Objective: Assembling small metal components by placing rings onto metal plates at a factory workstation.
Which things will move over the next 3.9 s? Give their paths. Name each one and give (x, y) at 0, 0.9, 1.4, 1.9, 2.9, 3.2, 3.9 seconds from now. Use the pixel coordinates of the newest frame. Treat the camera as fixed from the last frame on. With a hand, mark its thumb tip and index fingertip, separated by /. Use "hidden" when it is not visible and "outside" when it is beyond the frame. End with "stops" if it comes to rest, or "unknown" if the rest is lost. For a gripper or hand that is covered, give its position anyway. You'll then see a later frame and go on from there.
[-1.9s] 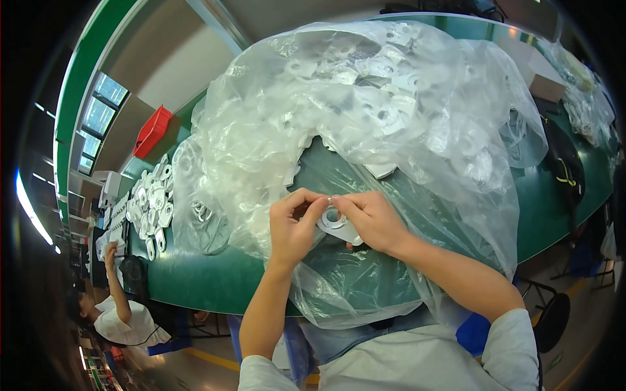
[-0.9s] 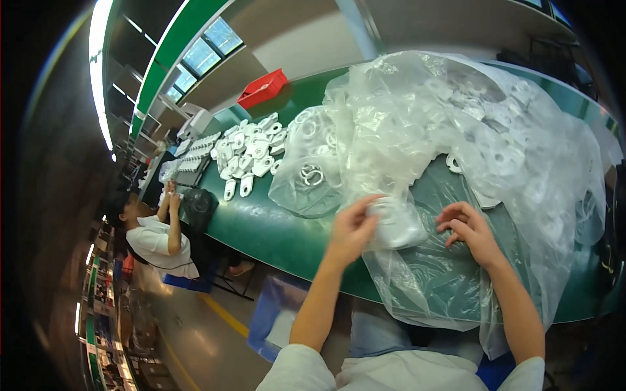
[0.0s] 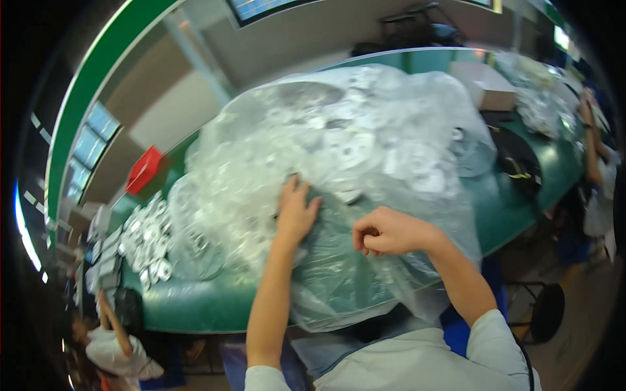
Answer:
white metal plate with round hole: hidden (337, 215) (329, 215) (315, 208) (331, 222) stops
round white ring insert: hidden (474, 137) (299, 280) (305, 281) (324, 210) stops
left hand: (316, 201)/(307, 188) (317, 215)/(322, 209) (317, 212)/(324, 202) (308, 209)/(303, 186) (324, 214)/(324, 195) (319, 210)/(319, 196) (201, 244)/(195, 248)
right hand: (372, 238)/(363, 244) (475, 143)/(478, 141) (359, 209)/(352, 211) (316, 288)/(306, 274) (330, 200)/(334, 203) (326, 207)/(320, 198) (326, 208)/(317, 213)

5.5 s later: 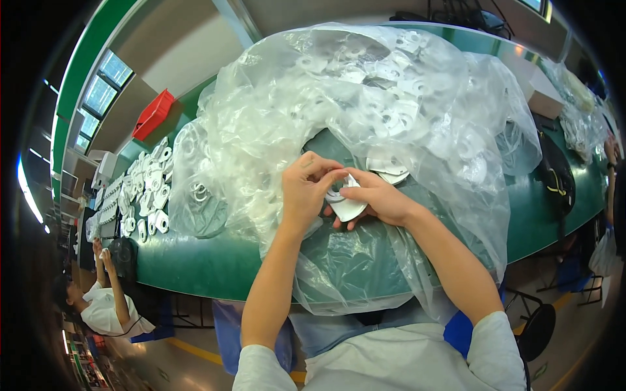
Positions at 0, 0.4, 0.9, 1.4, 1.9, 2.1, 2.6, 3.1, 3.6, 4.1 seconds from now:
white metal plate with round hole: (346, 199) (349, 192) (354, 184) (355, 185) (354, 188) (354, 190) (352, 201) (351, 195) (350, 195) (353, 202)
round white ring insert: (338, 190) (344, 180) (350, 173) (351, 175) (347, 176) (346, 178) (346, 192) (346, 185) (346, 184) (347, 195)
white C-shaped retaining ring: (333, 192) (332, 181) (338, 174) (339, 174) (345, 166) (345, 171) (343, 179) (345, 173) (346, 177) (337, 190)
left hand: (340, 171)/(339, 168) (324, 161)/(325, 156) (334, 170)/(338, 170) (336, 170)/(339, 174) (335, 171)/(338, 162) (340, 179)/(344, 165) (338, 180)/(338, 179) (338, 175)/(340, 173) (340, 180)/(342, 177) (330, 183)/(336, 177)
right hand: (343, 187)/(330, 181) (348, 189)/(335, 173) (350, 186)/(341, 167) (349, 185)/(344, 171) (359, 163)/(346, 178) (354, 171)/(341, 181) (351, 174)/(348, 199) (355, 169)/(347, 190) (352, 181)/(350, 192) (356, 175)/(344, 193)

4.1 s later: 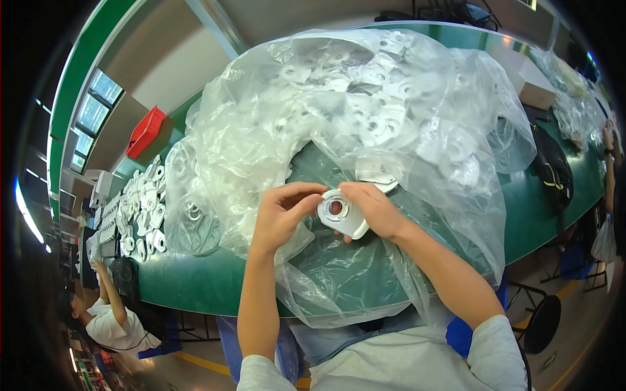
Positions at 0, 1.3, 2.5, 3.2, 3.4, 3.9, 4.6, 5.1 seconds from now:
white metal plate with round hole: (342, 214) (341, 219) (342, 198) (343, 199) (343, 199) (345, 198) (347, 203) (345, 207)
round white ring insert: (335, 207) (335, 211) (337, 190) (339, 190) (338, 191) (340, 188) (341, 195) (339, 200)
white C-shaped retaining ring: (326, 203) (333, 201) (330, 181) (331, 181) (331, 182) (333, 179) (334, 185) (335, 189)
left hand: (318, 196)/(323, 190) (328, 203)/(328, 200) (339, 206)/(340, 179) (326, 197)/(337, 177) (325, 195)/(339, 181) (331, 196)/(338, 175) (335, 198)/(340, 175) (331, 191)/(337, 188)
right hand: (343, 187)/(333, 206) (339, 202)/(343, 213) (346, 201)/(334, 191) (348, 202)/(332, 189) (346, 204)/(331, 190) (350, 203)/(331, 187) (347, 199)/(334, 192) (347, 183)/(338, 203)

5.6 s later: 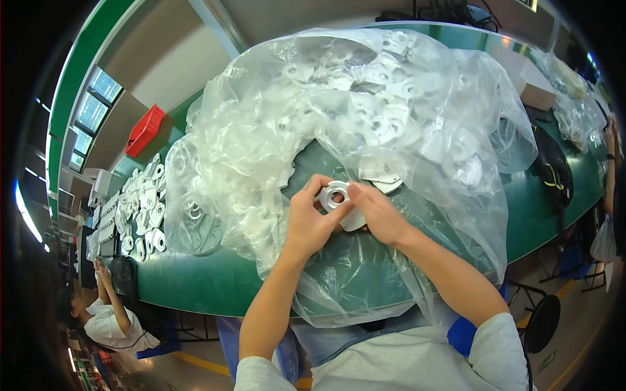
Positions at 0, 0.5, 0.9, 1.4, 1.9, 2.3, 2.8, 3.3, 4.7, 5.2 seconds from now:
white metal plate with round hole: (343, 205) (346, 197) (349, 195) (352, 192) (220, 261) (220, 265) (177, 261) hidden hidden hidden
round white ring insert: (337, 197) (340, 186) (344, 186) (348, 181) (212, 257) hidden hidden hidden hidden hidden
white C-shaped retaining ring: (330, 190) (332, 178) (336, 178) (340, 175) hidden hidden hidden hidden hidden hidden
left hand: (350, 202)/(340, 191) (331, 195)/(337, 177) (343, 197)/(343, 175) (331, 184)/(339, 178) (202, 262)/(206, 256) (226, 277)/(212, 267) (183, 267)/(176, 264) (204, 243)/(198, 224) (511, 181)/(523, 172) (518, 185)/(528, 174)
right hand: (348, 186)/(333, 204) (352, 189)/(333, 184) (355, 200)/(340, 182) (360, 197)/(346, 177) (350, 204)/(343, 207) (354, 205)/(347, 206) (347, 213)/(342, 215) (515, 191)/(506, 178) (536, 158)/(538, 159) (534, 161)/(538, 137)

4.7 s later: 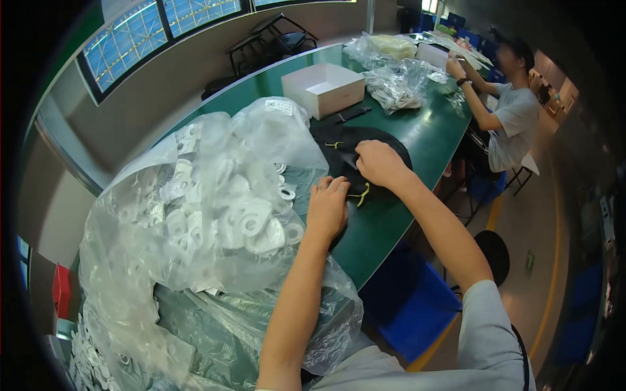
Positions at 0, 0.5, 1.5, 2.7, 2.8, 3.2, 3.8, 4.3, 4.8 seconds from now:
black bag with yellow zipper pulls: (364, 161) (371, 169) (381, 170) (379, 166) (378, 166) (380, 164) (377, 169) (364, 174) (364, 174)
left hand: (340, 200)/(347, 184) (348, 199)/(351, 184) (355, 200)/(360, 182) (352, 202)/(360, 184) (351, 202)/(359, 184) (354, 202)/(360, 184) (351, 194)/(357, 176) (206, 255)/(206, 257) (226, 293)/(209, 280)
right hand: (356, 160)/(361, 157) (358, 163)/(355, 135) (370, 154)/(362, 136) (410, 162)/(395, 143) (409, 162)/(394, 142) (399, 164)/(396, 148) (443, 140)/(434, 156) (204, 272)/(224, 277) (221, 248)/(213, 228)

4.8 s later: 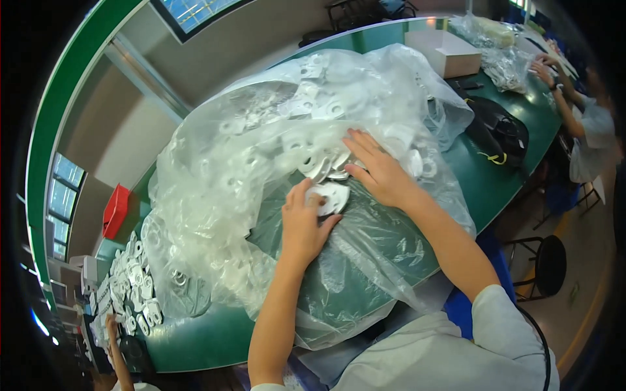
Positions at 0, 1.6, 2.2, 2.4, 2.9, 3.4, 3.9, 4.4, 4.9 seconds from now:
white metal plate with round hole: (331, 198) (295, 221) (315, 227) (318, 231) (309, 225) (309, 240) (306, 243) (307, 244) (305, 234)
round white ring insert: hidden (392, 140) (303, 217) (308, 220) (301, 216) (300, 236) (295, 240) (297, 240) (297, 227)
white C-shaped retaining ring: hidden hidden hidden hidden hidden hidden (162, 286) (170, 294) (197, 263)
small clear plastic bag of rings: (176, 270) (176, 270) (176, 270) (176, 270) (176, 270) (178, 264) (176, 266) (176, 267) (160, 257)
left hand: (337, 218)/(323, 201) (278, 211)/(288, 216) (296, 228)/(296, 208) (299, 229)/(299, 206) (286, 228)/(281, 212) (179, 283)/(175, 283) (164, 289)/(161, 285) (171, 301)/(169, 304) (203, 260)/(200, 256)
right hand: (352, 167)/(347, 145) (396, 140)/(393, 129) (308, 210)/(301, 200) (307, 214)/(302, 204) (307, 210)/(298, 216) (304, 237)/(296, 236) (302, 244)/(293, 241) (301, 244)/(295, 243) (299, 230)/(292, 229)

